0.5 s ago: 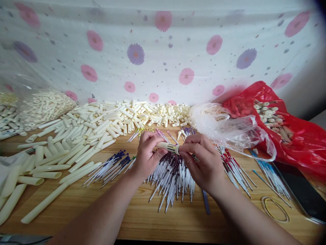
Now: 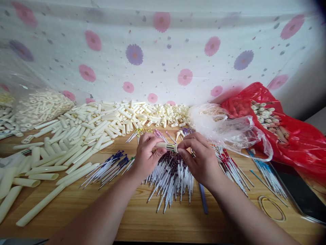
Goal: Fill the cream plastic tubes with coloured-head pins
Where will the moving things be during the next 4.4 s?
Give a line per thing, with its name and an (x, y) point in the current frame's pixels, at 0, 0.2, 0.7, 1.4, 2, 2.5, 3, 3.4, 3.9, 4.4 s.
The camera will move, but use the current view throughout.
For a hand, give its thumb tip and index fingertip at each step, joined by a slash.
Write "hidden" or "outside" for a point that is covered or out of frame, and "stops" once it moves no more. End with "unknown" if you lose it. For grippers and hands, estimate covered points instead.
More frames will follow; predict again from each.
cream slotted plastic tube: (167, 146) (166, 145) (164, 142) (167, 144) (164, 144) (165, 149) (164, 148) (167, 154) (171, 153) (173, 170)
left hand: (167, 150)/(166, 144) (167, 149)/(165, 143) (165, 145)/(160, 140) (168, 146)/(164, 144) (164, 147)/(163, 144) (166, 150)/(166, 151) (164, 148)/(164, 149) (170, 155)/(171, 158) (168, 155)/(170, 159) (186, 174)/(168, 174)
right hand: (180, 148)/(180, 151) (180, 146)/(179, 151) (178, 146)/(174, 146) (177, 145)/(178, 148) (177, 150)/(172, 152) (178, 162)/(172, 163) (184, 163)/(175, 157) (184, 169)/(175, 163) (191, 146)/(183, 140) (181, 130)/(177, 130)

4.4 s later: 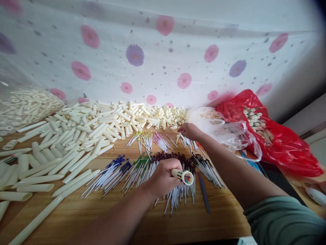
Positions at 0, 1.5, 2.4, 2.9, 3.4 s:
cream slotted plastic tube: (182, 176) (169, 160) (176, 160) (183, 158) (182, 156)
small cream plastic cap: (179, 135) (189, 171) (185, 159) (189, 152) (187, 148)
left hand: (195, 180)/(176, 180) (178, 161)/(172, 163) (186, 166)/(178, 166) (188, 166)/(180, 170) (186, 164)/(181, 172)
right hand: (182, 134)/(177, 133) (186, 178)/(183, 169) (186, 160)/(184, 158) (188, 147)/(191, 154) (186, 162)/(185, 147)

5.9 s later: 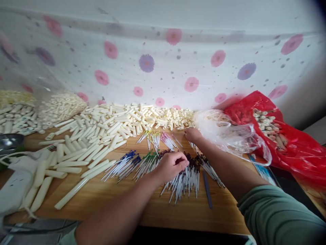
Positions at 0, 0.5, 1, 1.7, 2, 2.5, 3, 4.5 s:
cream slotted plastic tube: (69, 195) (69, 195) (70, 194) (181, 161) (169, 143) (167, 142) (176, 151) (178, 150)
small cream plastic insert: hidden hidden hidden hidden (181, 128) (180, 131) (185, 149) (185, 149)
left hand: (188, 162)/(186, 168) (153, 160)/(153, 163) (68, 196)/(65, 200) (184, 165)/(183, 159) (173, 145)/(173, 146) (170, 144)/(170, 140) (177, 156)/(181, 149) (178, 155)/(181, 149)
right hand: (184, 135)/(185, 131) (175, 138)/(178, 136) (186, 144)/(185, 142) (185, 162)/(181, 158) (182, 128)/(181, 127) (180, 133)/(176, 129) (184, 152)/(183, 151) (187, 146)/(187, 149)

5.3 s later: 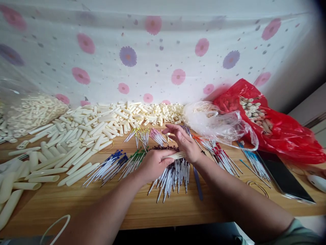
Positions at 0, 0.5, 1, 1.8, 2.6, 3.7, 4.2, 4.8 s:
cream slotted plastic tube: (175, 157) (176, 158) (164, 149) (170, 154) (171, 152) (148, 136) (110, 131) (149, 142)
left hand: (173, 159)/(179, 154) (173, 161)/(178, 157) (170, 148)/(171, 153) (172, 156)/(170, 157) (173, 153)/(173, 158) (150, 136)/(146, 141) (108, 125)/(119, 133) (146, 133)/(150, 146)
right hand: (177, 133)/(167, 127) (175, 134)/(165, 128) (174, 146)/(168, 140) (174, 153)/(179, 151) (176, 146)/(177, 146) (153, 129)/(157, 128) (136, 138)/(138, 134) (143, 124)/(154, 130)

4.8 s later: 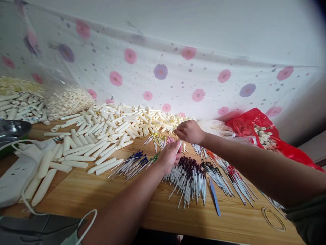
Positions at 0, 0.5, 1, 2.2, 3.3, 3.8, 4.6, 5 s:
cream slotted plastic tube: (180, 148) (137, 130) (139, 125) (180, 139) (195, 160) (197, 160) (197, 152) (195, 150)
yellow-headed pin: hidden hidden hidden (189, 147) (249, 168) (218, 157) (200, 152) (198, 150)
left hand: (179, 139)/(180, 152) (135, 125)/(144, 133) (138, 125)/(146, 133) (189, 146)/(184, 145) (200, 163)/(197, 161) (199, 163)/(200, 156) (193, 156)/(195, 147) (190, 153)/(192, 146)
right hand: (175, 130)/(182, 137) (157, 137)/(159, 136) (158, 144)/(160, 140) (190, 143)/(190, 145) (250, 176)/(252, 170) (221, 162)/(219, 161) (211, 152)/(209, 154) (209, 151)/(206, 152)

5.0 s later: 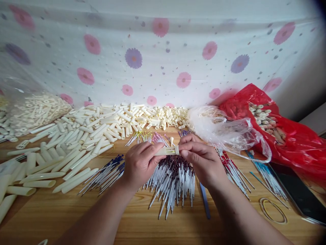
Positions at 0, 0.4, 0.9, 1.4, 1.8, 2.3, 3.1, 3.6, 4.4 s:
cream slotted plastic tube: (167, 151) (122, 128) (124, 131) (130, 132) (135, 137) (158, 147) (157, 149) (163, 164) (166, 164)
pink-headed pin: hidden hidden hidden hidden (165, 132) (171, 144) (171, 158) (174, 161) (181, 168)
left hand: (164, 155)/(166, 146) (128, 134)/(132, 132) (129, 133)/(132, 138) (135, 134)/(136, 139) (145, 137)/(144, 139) (169, 156)/(168, 155) (171, 160)/(172, 162) (172, 162)/(172, 164) (172, 162)/(170, 166)
right hand: (181, 152)/(177, 154) (177, 135)/(175, 136) (165, 136)/(167, 134) unknown

